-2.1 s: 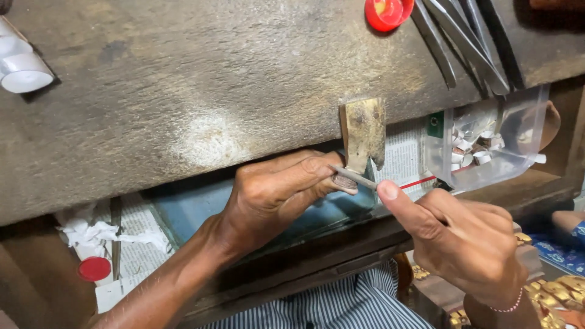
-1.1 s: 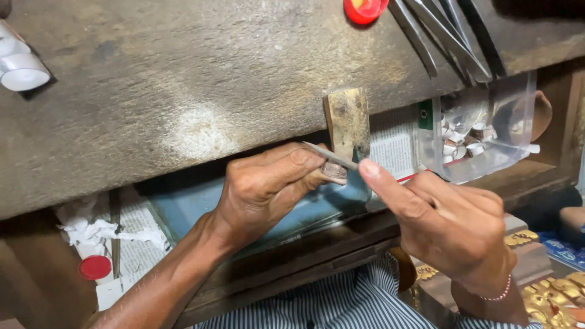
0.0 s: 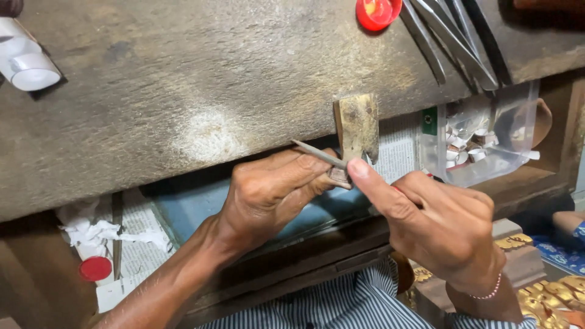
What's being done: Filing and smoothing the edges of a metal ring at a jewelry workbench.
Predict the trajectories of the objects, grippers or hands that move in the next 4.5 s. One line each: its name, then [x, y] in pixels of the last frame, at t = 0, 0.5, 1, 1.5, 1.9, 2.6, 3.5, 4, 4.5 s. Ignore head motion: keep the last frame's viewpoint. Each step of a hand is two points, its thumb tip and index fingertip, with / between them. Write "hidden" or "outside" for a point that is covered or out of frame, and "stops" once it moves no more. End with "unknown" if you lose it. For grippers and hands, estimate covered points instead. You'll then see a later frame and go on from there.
needle file with red handle: [332, 160] [335, 164] [337, 164] [339, 165] [344, 170] [364, 180] [342, 165] [335, 166] [344, 172]
right hand: [401, 180]/[356, 166] [410, 179]/[359, 169] [402, 180]/[361, 169] [396, 180]/[361, 169] [396, 191]/[368, 174] [422, 195]/[386, 183] [395, 187]/[365, 173] [399, 178]/[360, 171] [410, 184]/[369, 177]

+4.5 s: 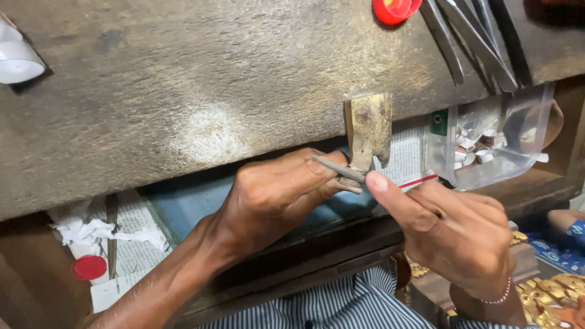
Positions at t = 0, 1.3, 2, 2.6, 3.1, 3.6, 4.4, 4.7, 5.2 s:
needle file with red handle: [350, 174] [339, 165] [359, 178] [349, 168] [349, 169] [351, 171] [357, 183] [356, 184] [364, 185]
left hand: [343, 186]/[347, 176] [344, 185]/[353, 168] [345, 189]/[351, 175] [350, 187]/[353, 169] [350, 189]/[356, 168] [354, 196]/[359, 179] [347, 184]/[355, 179] [347, 185]/[353, 181] [350, 190]/[351, 182]
right hand: [418, 188]/[376, 181] [413, 184]/[366, 171] [420, 193]/[384, 185] [403, 191]/[374, 171] [395, 181]/[376, 172] [398, 184]/[375, 173] [419, 190]/[379, 188] [409, 193]/[380, 190] [410, 193]/[391, 187]

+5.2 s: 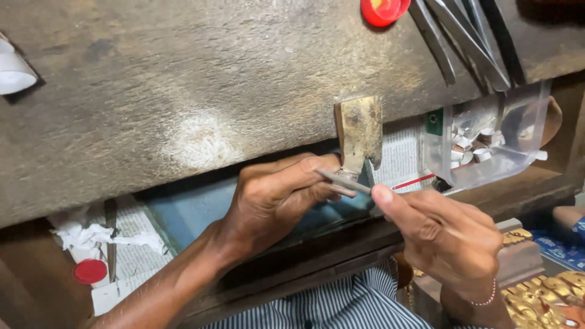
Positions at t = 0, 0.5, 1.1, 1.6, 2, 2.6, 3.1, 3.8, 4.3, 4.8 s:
needle file with red handle: [356, 186] [350, 187] [349, 186] [361, 188] [346, 176] [354, 186] [348, 182] [364, 187] [357, 182] [335, 171]
left hand: [340, 192]/[343, 184] [342, 189]/[344, 185] [338, 194]/[344, 187] [337, 193]/[339, 167] [340, 194]/[347, 180] [348, 191]/[347, 182] [349, 191]/[354, 177] [345, 192]/[347, 177] [346, 192]/[354, 175] [344, 188]/[350, 174]
right hand: [402, 194]/[381, 189] [404, 195]/[374, 190] [413, 199]/[374, 192] [414, 200]/[389, 195] [405, 190]/[372, 182] [422, 199]/[383, 194] [419, 197]/[378, 188] [430, 195]/[391, 194] [419, 191]/[385, 190] [404, 189]/[368, 176]

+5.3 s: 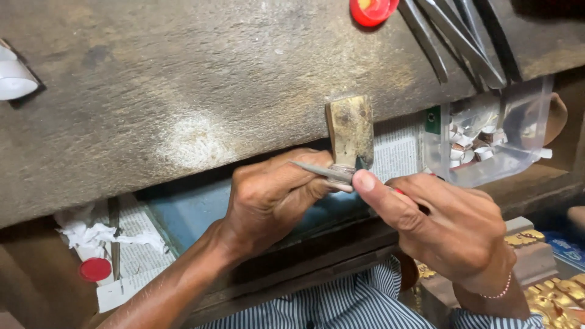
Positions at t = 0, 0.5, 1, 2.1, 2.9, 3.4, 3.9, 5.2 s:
needle file with red handle: [336, 175] [343, 179] [351, 182] [340, 172] [358, 178] [359, 180] [347, 174] [337, 171]
left hand: [340, 182]/[339, 175] [340, 185]/[342, 174] [336, 183]/[337, 177] [336, 181]/[344, 170] [340, 183]/[345, 171] [343, 180]/[345, 174] [343, 183]/[346, 175] [336, 173]/[335, 190]
right hand: [399, 185]/[368, 179] [420, 195]/[370, 187] [414, 193]/[381, 187] [405, 184]/[365, 178] [437, 187]/[387, 183] [438, 191]/[387, 186] [423, 184]/[375, 174] [409, 172]/[366, 170]

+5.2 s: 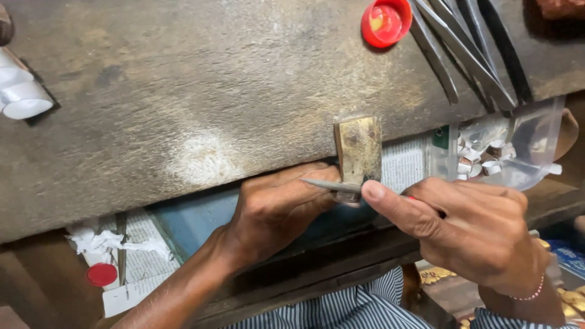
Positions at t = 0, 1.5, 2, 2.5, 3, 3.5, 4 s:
needle file with red handle: [344, 187] [368, 196] [346, 186] [352, 195] [335, 186] [352, 188] [331, 177]
left hand: [342, 192]/[341, 208] [351, 200]/[350, 191] [344, 202]/[354, 185] [341, 200]/[347, 191] [340, 200]/[345, 184] [346, 202]/[357, 185] [344, 197]/[349, 179]
right hand: [415, 192]/[372, 188] [447, 205]/[399, 205] [416, 201]/[374, 190] [439, 210]/[377, 209] [414, 200]/[361, 190] [423, 203]/[376, 193] [411, 200]/[361, 183]

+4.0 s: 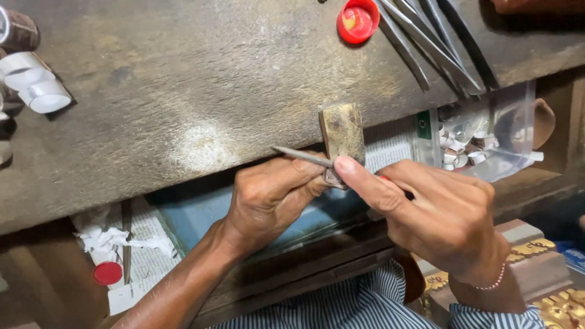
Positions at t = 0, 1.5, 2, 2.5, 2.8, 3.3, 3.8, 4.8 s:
silver metal ring: [334, 177] [350, 199] [347, 200] [342, 199] [342, 199] [343, 201] [337, 200] [336, 189]
needle file with red handle: [316, 160] [364, 191] [371, 181] [373, 185] [364, 179] [366, 190] [362, 189] [350, 183]
left hand: [331, 182]/[334, 165] [347, 221]/[350, 191] [339, 218]/[355, 182] [327, 203]/[347, 186] [322, 198]/[347, 186] [321, 196]/[349, 187] [333, 214]/[345, 187] [337, 195]/[335, 183]
right hand: [388, 176]/[343, 164] [369, 209]/[369, 208] [369, 198]/[367, 189] [363, 204]/[369, 194] [353, 206]/[368, 191] [347, 215]/[369, 203] [353, 212]/[367, 196] [381, 211]/[377, 190]

